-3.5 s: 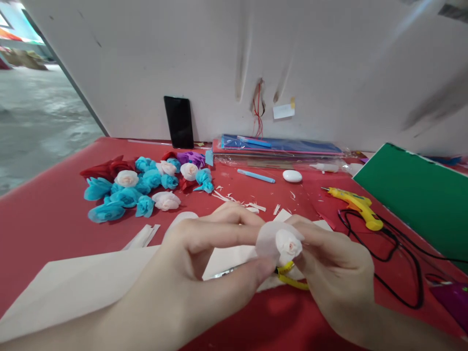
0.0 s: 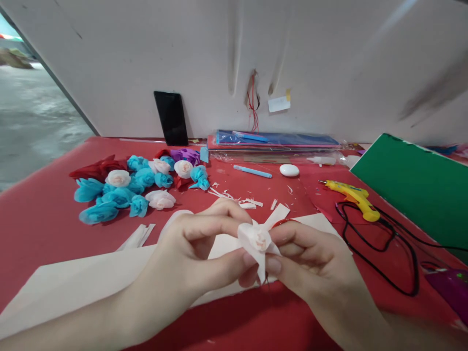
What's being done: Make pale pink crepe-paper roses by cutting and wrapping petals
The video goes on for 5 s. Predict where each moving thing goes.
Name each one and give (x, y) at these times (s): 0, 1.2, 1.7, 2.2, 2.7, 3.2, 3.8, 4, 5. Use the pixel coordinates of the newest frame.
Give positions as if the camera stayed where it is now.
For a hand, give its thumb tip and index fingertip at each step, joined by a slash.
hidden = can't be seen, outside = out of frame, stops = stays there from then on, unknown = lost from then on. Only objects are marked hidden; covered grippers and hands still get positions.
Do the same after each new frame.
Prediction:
pale pink crepe-paper rose: (258, 243) (255, 252) (251, 250) (244, 255) (242, 259) (235, 285) (235, 314) (235, 320) (240, 316)
left hand: (264, 252)/(271, 256) (270, 263)/(260, 268) (264, 259)/(259, 270) (274, 273)/(236, 275) (255, 278)/(243, 280) (244, 281)/(250, 306) (223, 302)/(247, 328) (214, 301)/(247, 332) (214, 276)/(252, 308)
right hand: (247, 272)/(262, 259) (259, 260)/(255, 291) (260, 263)/(247, 284) (257, 279)/(243, 296) (251, 277)/(253, 316) (262, 315)/outside (268, 327)/outside (262, 321)/outside (261, 320)/(269, 348)

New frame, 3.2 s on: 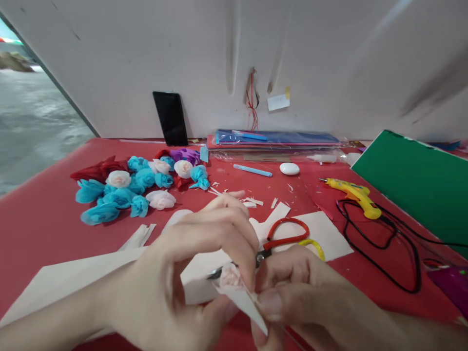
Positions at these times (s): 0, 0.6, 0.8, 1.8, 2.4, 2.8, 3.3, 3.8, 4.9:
pale pink crepe-paper rose: (233, 283) (234, 311) (234, 318) (239, 314) (237, 311) (236, 308) (235, 303) (236, 289) (238, 255)
left hand: (243, 279)/(248, 304) (223, 300)/(246, 325) (213, 299)/(246, 329) (213, 274)/(250, 306) (224, 280)/(248, 308) (212, 291)/(243, 313) (224, 276)/(243, 313) (235, 268)/(248, 302) (235, 257)/(259, 244)
right hand: (260, 313)/outside (267, 324)/outside (261, 318)/outside (260, 318)/(268, 345) (250, 323)/(259, 339) (267, 320)/(269, 338) (262, 307)/(264, 343) (268, 303)/(269, 347) (254, 268)/(251, 272)

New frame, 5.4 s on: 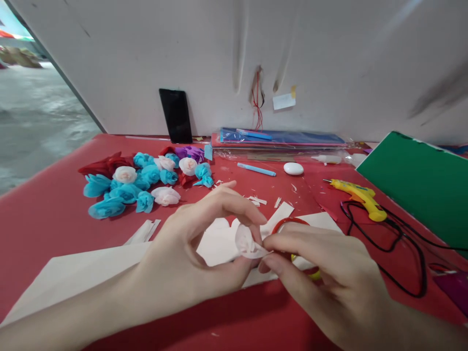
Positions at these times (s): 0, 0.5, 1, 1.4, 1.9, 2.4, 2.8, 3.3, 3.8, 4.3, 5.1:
pale pink crepe-paper rose: (249, 244) (245, 250) (246, 244) (246, 246) (250, 238) (254, 230) (256, 234) (256, 239) (267, 253) (267, 269) (266, 246)
left hand: (250, 246)/(264, 234) (243, 254)/(271, 245) (247, 248)/(267, 250) (243, 254)/(266, 251) (250, 243)/(265, 228) (243, 227)/(242, 238) (248, 231)/(244, 243) unknown
right hand: (262, 255)/(263, 274) (273, 259)/(259, 269) (269, 257)/(267, 283) (247, 267)/(253, 281) (256, 247)/(257, 265) (260, 242)/(258, 258) (261, 248)/(258, 259) (258, 257)/(255, 275) (270, 259)/(261, 290) (268, 267)/(258, 291) (269, 253)/(263, 274)

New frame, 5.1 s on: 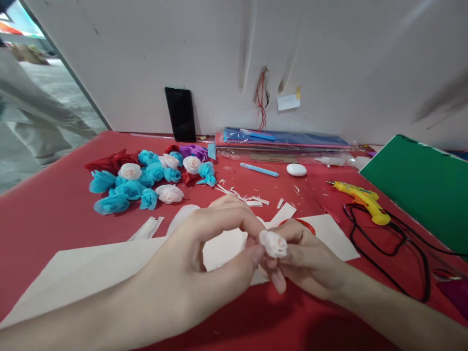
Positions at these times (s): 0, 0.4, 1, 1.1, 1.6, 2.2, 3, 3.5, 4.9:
left hand: (262, 243)/(269, 265) (269, 235)/(269, 258) (269, 232)/(273, 261) (271, 237)/(271, 263) (277, 251)/(267, 254) (253, 240)/(261, 251) unknown

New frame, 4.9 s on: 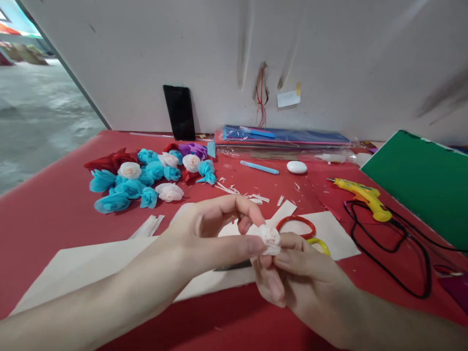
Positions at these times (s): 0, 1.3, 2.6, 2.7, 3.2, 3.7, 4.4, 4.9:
pale pink crepe-paper rose: (269, 239) (274, 240) (257, 260) (256, 260) (260, 257) (263, 243) (256, 258) hidden
left hand: (271, 241)/(257, 230) (270, 239)/(266, 241) (251, 242)/(255, 255) (251, 239)/(256, 251) (257, 249)/(265, 253) (257, 240)/(271, 238) (253, 259)/(259, 266) (237, 248)/(252, 259)
right hand: (267, 251)/(265, 276) (270, 240)/(264, 248) (256, 267)/(259, 284) (255, 268)/(255, 283) (254, 263)/(259, 291) (262, 245)/(268, 262) (260, 267)/(274, 293) (257, 263)/(272, 298)

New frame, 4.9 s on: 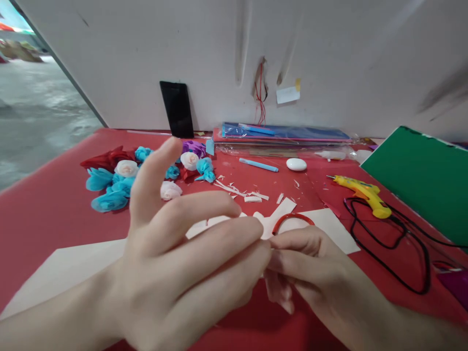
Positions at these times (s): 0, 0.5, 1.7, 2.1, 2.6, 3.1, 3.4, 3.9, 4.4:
pale pink crepe-paper rose: hidden hidden (258, 244) (259, 244) (264, 253) (281, 262) (262, 277) (260, 305) (263, 292)
left hand: (233, 247)/(250, 257) (237, 254)/(256, 262) (248, 246)/(269, 226) (252, 246)/(268, 230) (253, 247)/(261, 241) (244, 229)/(264, 233) (259, 251)/(270, 264) (251, 284)/(271, 305) (258, 281)/(250, 297)
right hand: (253, 262)/(269, 298) (242, 281)/(266, 309) (257, 252)/(246, 267) (256, 256)/(248, 268) (256, 264)/(252, 281) (270, 240)/(261, 264) (259, 254)/(259, 274) (251, 280)/(255, 301) (257, 290)/(255, 297)

